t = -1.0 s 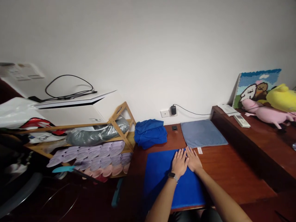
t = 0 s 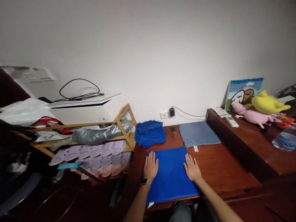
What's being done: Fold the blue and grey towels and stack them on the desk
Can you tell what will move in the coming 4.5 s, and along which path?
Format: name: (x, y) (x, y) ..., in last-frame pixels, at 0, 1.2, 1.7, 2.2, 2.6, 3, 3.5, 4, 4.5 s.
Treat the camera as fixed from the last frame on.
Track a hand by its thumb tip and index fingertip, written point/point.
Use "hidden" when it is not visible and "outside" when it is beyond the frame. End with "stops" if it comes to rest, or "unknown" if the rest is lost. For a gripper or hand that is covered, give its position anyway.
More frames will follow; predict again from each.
left hand: (157, 160)/(155, 152) (160, 171)/(158, 162) (175, 178)/(173, 168) (153, 183)/(150, 173) (181, 182)/(180, 170) (156, 183)/(153, 173) (150, 187)/(148, 176) (170, 176)/(169, 165) (157, 170)/(155, 161)
right hand: (185, 163)/(186, 155) (187, 177)/(188, 167) (187, 176)/(188, 166) (189, 180)/(190, 168) (189, 183)/(190, 171) (190, 183)/(190, 171) (187, 172)/(188, 163) (184, 169)/(186, 160) (184, 168)/(185, 159)

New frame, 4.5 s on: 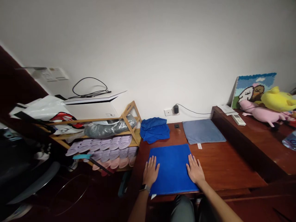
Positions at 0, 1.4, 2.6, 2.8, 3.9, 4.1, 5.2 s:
folded blue towel: (172, 168) (173, 170) (173, 173) (177, 177) (205, 145) (202, 125) (202, 131)
left hand: (160, 164)/(158, 156) (175, 154)/(173, 147) (148, 199)/(154, 196) (149, 198)/(154, 195) (181, 125)/(180, 125) (182, 115)/(182, 115) (172, 149)/(174, 147)
right hand: (187, 164)/(188, 155) (184, 153)/(185, 146) (204, 196)/(197, 192) (211, 195)/(205, 188) (230, 123)/(228, 123) (228, 112)/(226, 112) (218, 154)/(215, 148)

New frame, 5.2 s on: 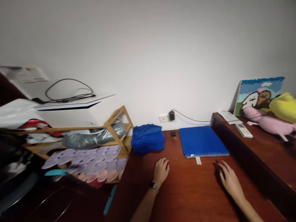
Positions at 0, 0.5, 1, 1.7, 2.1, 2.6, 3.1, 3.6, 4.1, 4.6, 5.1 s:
long blue towel: (148, 140) (146, 140) (142, 119) outside outside outside outside outside hidden outside hidden
left hand: (166, 164)/(169, 161) (154, 151)/(155, 150) (132, 120)/(131, 117) outside outside/(139, 221) outside outside outside outside (153, 204)/(157, 197) outside

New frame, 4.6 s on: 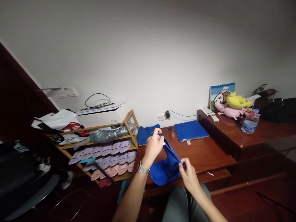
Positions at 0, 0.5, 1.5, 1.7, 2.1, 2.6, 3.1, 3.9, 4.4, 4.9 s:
long blue towel: (167, 166) (183, 171) (166, 169) (171, 175) (174, 148) (172, 150) (175, 161) (176, 163) stops
left hand: (161, 137)/(163, 135) (155, 150)/(157, 147) (98, 159)/(94, 164) (111, 166)/(107, 169) (125, 138)/(125, 139) (132, 168)/(133, 168) (135, 187)/(139, 182) (145, 158)/(146, 155) (146, 156)/(146, 151) (149, 156)/(147, 151)
right hand: (179, 163)/(179, 166) (188, 168)/(187, 161) unknown

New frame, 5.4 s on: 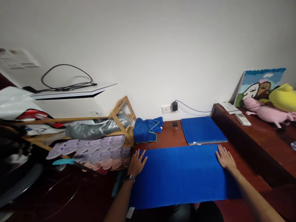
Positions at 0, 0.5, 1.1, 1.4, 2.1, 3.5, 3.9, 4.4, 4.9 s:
long blue towel: (183, 175) (185, 175) (183, 175) (183, 174) (177, 172) (181, 175) (182, 175) (181, 173) (180, 174)
folded grey towel: (207, 142) (207, 142) (210, 143) (210, 144) hidden (213, 140) stops
right hand: (216, 152)/(218, 146) (180, 151)/(181, 144) (205, 152)/(206, 145) (210, 151)/(210, 144) unknown

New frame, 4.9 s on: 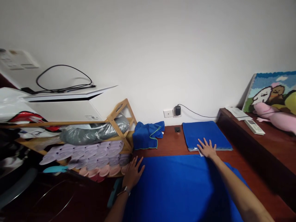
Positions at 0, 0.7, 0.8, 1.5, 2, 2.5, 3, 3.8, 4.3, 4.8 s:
folded grey towel: (221, 150) (210, 150) (210, 150) (210, 150) (210, 150) (210, 150) (210, 150) (221, 151) stops
right hand: (198, 144)/(199, 139) (220, 162)/(220, 154) (221, 162)/(221, 154) (200, 162)/(200, 154) (221, 159)/(222, 152) (164, 169)/(165, 158) (223, 161)/(225, 154) (201, 148)/(199, 148) (201, 145)/(199, 140) (202, 146)/(201, 144)

